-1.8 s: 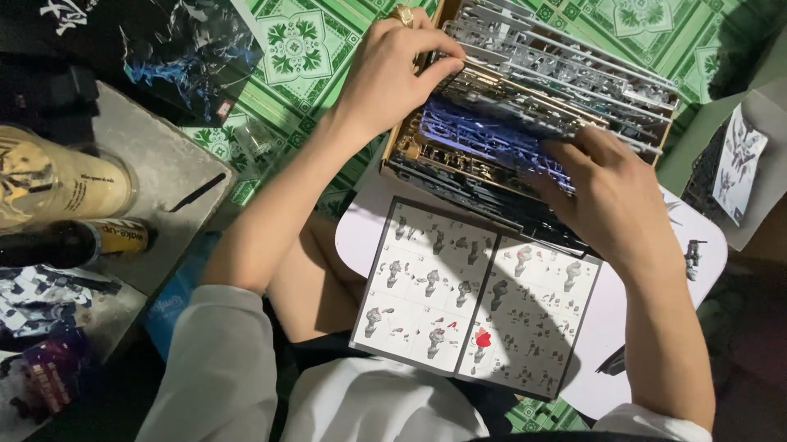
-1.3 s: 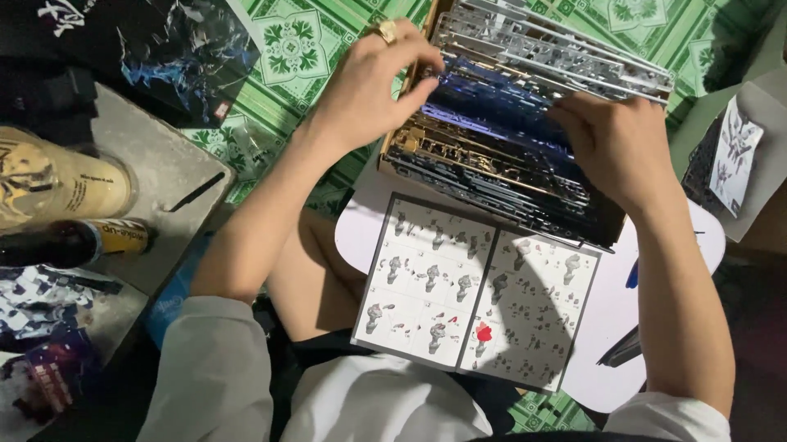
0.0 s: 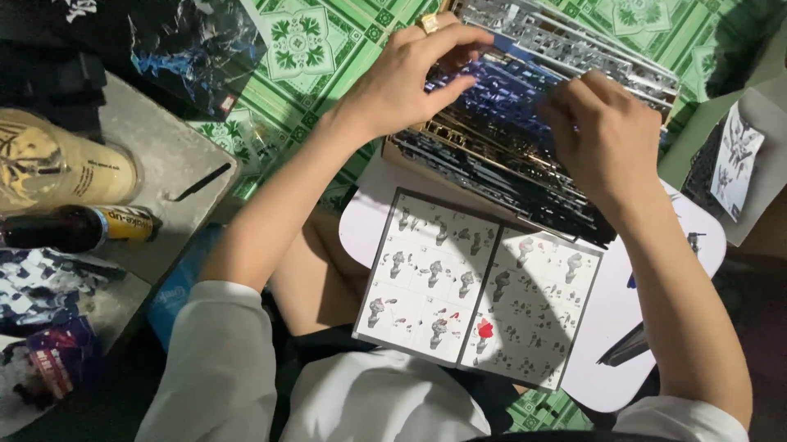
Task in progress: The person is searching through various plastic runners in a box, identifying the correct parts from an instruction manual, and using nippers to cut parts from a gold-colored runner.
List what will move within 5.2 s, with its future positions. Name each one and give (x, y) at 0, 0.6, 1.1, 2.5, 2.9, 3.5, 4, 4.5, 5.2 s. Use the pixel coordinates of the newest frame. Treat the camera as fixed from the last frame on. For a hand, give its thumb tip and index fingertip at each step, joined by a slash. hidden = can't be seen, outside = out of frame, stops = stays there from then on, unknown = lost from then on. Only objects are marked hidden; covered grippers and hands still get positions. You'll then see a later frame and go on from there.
gold runner with ring part: hidden hidden hidden hidden (483, 152) (503, 136) (531, 113) (642, 66) (464, 324)
gold runner: (467, 145) (467, 145) (472, 153) (510, 128) (533, 125) (526, 112) hidden hidden hidden
blue plastic runner: (504, 88) (540, 99) (530, 101) (570, 123) stops
left hand: (475, 79)/(489, 43) (469, 63)/(481, 49) (461, 65)/(473, 49) (457, 93)/(468, 84) (471, 80)/(472, 83) (466, 77)/(469, 78) (465, 76)/(470, 72) (445, 95)/(447, 97) (457, 87)/(463, 90)
right hand: (546, 95)/(550, 104) (504, 162)/(494, 139) (549, 151)/(532, 143) (583, 116)/(578, 110) (541, 198)/(526, 186) (574, 126)/(552, 125) (634, 110)/(612, 100) outside (515, 295)/(497, 287)

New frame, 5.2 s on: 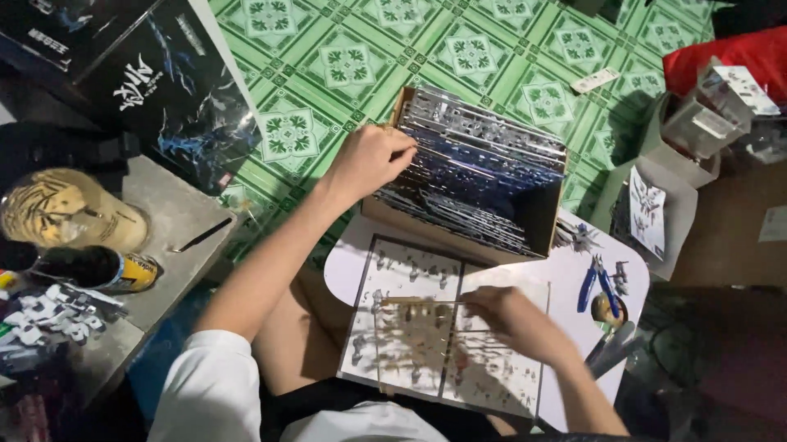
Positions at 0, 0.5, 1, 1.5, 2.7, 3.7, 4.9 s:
gold runner with ring part: (440, 350) (430, 339) (430, 339) (430, 339) (430, 339) (428, 341) (458, 360)
left hand: (415, 151)/(420, 154) (418, 151)/(421, 147) (418, 151)/(419, 148) (412, 145)/(416, 141) (389, 226)/(378, 197) (372, 285)/(377, 277) (424, 324)/(432, 319)
right hand: (478, 311)/(463, 306) (464, 248)/(459, 206) (479, 199)/(477, 188) (476, 203)/(470, 176) unknown

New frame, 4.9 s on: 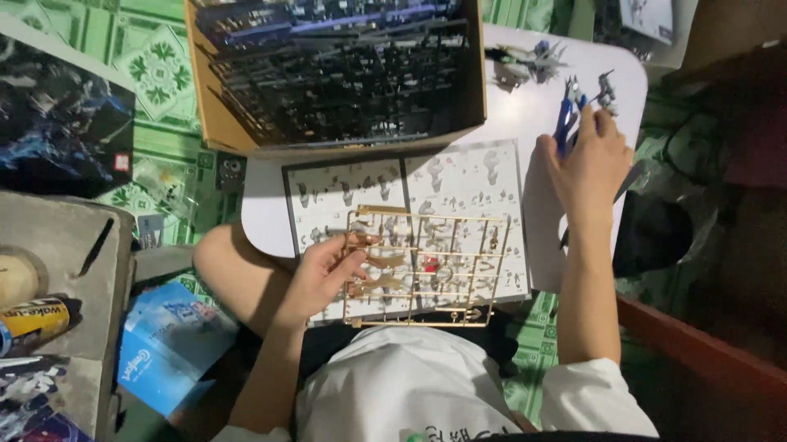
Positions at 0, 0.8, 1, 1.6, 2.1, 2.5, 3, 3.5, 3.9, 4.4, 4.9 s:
gold runner with ring part: (425, 269) (421, 194) (443, 154) (529, 173) (496, 194) (487, 233) (464, 292) (446, 276) (450, 260) (457, 256) (469, 265)
blue-handled nippers: (569, 113) (600, 183) (623, 189) (634, 222) (593, 221) (606, 239) (541, 251) (492, 238) (499, 237) (500, 237) (483, 264)
left hand: (365, 254)/(378, 242) (338, 212)/(349, 189) (359, 213)/(360, 184) (322, 256)/(343, 267) (408, 272)/(415, 232) (369, 298)/(391, 294) (419, 299)/(421, 286) (388, 285)/(391, 279) (381, 274)/(392, 261) (389, 290)/(402, 258) (383, 276)/(414, 253)
right hand: (549, 136)/(590, 106) (627, 185)/(581, 163) (649, 202)/(600, 175) (630, 210)/(640, 193) (599, 211)/(594, 187) (603, 235)/(598, 214) (533, 253)/(522, 243) (468, 247)/(490, 223) (482, 244)/(501, 222) (483, 246)/(497, 221) (483, 262)/(497, 245)

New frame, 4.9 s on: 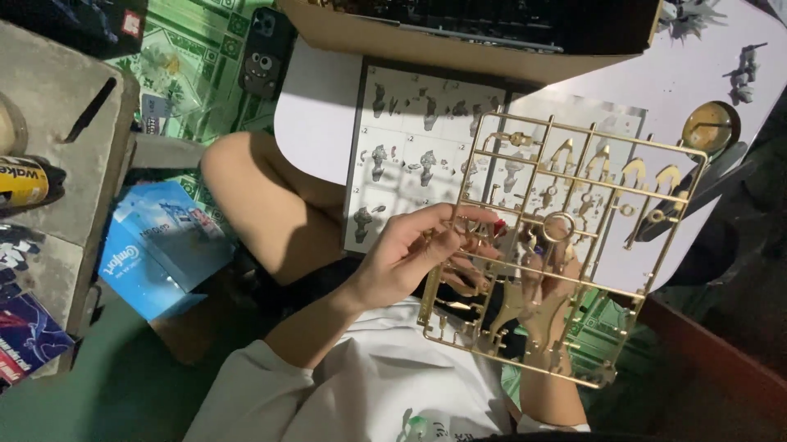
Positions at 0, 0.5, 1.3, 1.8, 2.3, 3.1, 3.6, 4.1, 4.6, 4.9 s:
gold runner with ring part: (559, 246) (547, 232) (549, 226) (552, 227) (550, 230) (482, 288) (407, 320) (399, 340) (400, 350) (400, 352)
blue-handled nippers: (532, 246) (525, 240) (512, 243) (507, 239) (507, 241) (668, 208) (515, 250) (509, 266) (515, 271) (518, 271)
left hand: (459, 236)/(497, 217) (462, 235)/(501, 221) (471, 241)/(481, 222) (472, 244)/(481, 227) (471, 244)/(481, 225) (479, 246)/(480, 253) (448, 279)/(426, 292) (457, 289)/(415, 289) (460, 305)/(433, 310) (465, 309)/(445, 314)
right hand: (535, 243)/(558, 229) (529, 264)/(542, 227) (515, 267)/(544, 234) (490, 251)/(532, 228) (513, 240)/(542, 243) (683, 218)/(622, 187) (522, 267)/(475, 235) (518, 282)/(466, 248) (516, 289)/(465, 256) (516, 288)/(466, 258)

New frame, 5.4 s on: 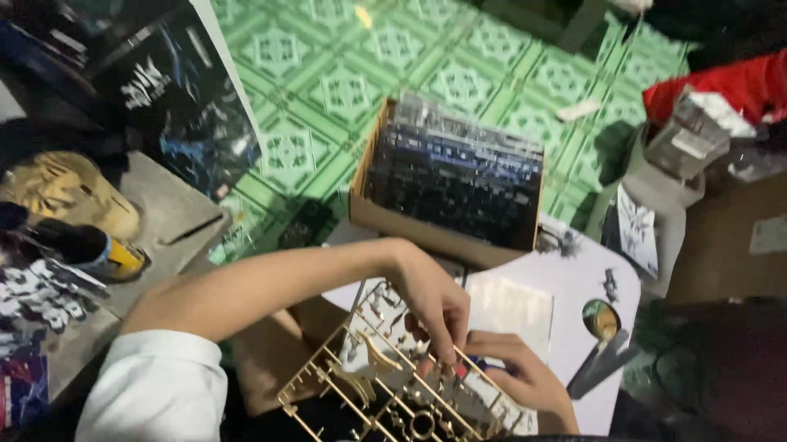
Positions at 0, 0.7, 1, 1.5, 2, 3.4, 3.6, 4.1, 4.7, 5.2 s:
gold runner with ring part: (396, 387) (472, 344) (583, 282) (664, 332) (617, 327) (573, 299) (573, 301) (577, 304) (568, 305) (514, 327)
blue-handled nippers: (488, 365) (507, 333) (536, 283) (544, 306) (509, 334) (503, 338) (502, 338) (496, 342) (502, 341) (562, 366)
left hand: (453, 364)/(445, 379) (481, 316)/(482, 327) (529, 271)/(539, 266) (539, 294)/(553, 270) (530, 320)/(528, 304) (498, 306)/(496, 298) (498, 304)/(495, 297) (505, 306)/(500, 299) (500, 306)/(498, 299) (468, 316)/(467, 312)
right hand: (479, 365)/(446, 358) (517, 331)/(495, 314) (538, 307)/(541, 281) (575, 323)/(539, 288) (544, 360)/(533, 359) (527, 338)/(501, 317) (528, 340)/(500, 320) (531, 324)/(505, 325) (548, 335)/(521, 323) (582, 368)/(552, 343)

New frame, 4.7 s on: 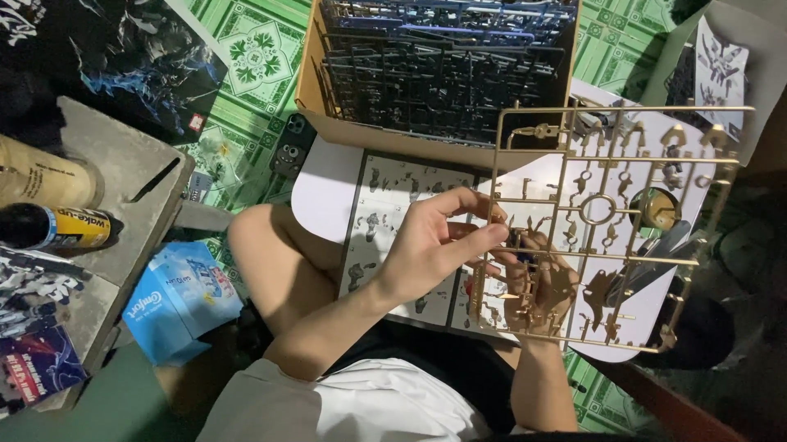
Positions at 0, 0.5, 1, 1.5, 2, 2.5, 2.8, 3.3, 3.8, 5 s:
gold runner with ring part: (605, 225) (537, 242) (546, 254) (544, 251) (534, 242) (551, 245) (552, 240) (553, 240) (531, 229) (527, 239)
blue-handled nippers: (525, 255) (599, 279) (624, 289) (667, 249) (535, 304) (503, 319) (501, 323) (501, 320) (509, 314) (617, 306)
left hand: (505, 236)/(507, 223) (476, 239)/(476, 233) (498, 247)/(501, 243) (501, 273)/(509, 268) (480, 261)/(490, 258) (504, 269)/(500, 282) (504, 266)/(500, 277) (506, 270)/(504, 280) (490, 257)/(486, 267) (449, 260)/(459, 234)
right hand: (583, 245)/(549, 233) (625, 281)/(588, 253) (605, 285)/(604, 272) (659, 260)/(638, 238) (561, 286)/(560, 287) (544, 278)/(542, 275) (522, 288)/(520, 284) (540, 281)/(536, 271) (547, 289)/(540, 275) (591, 297)/(583, 272)

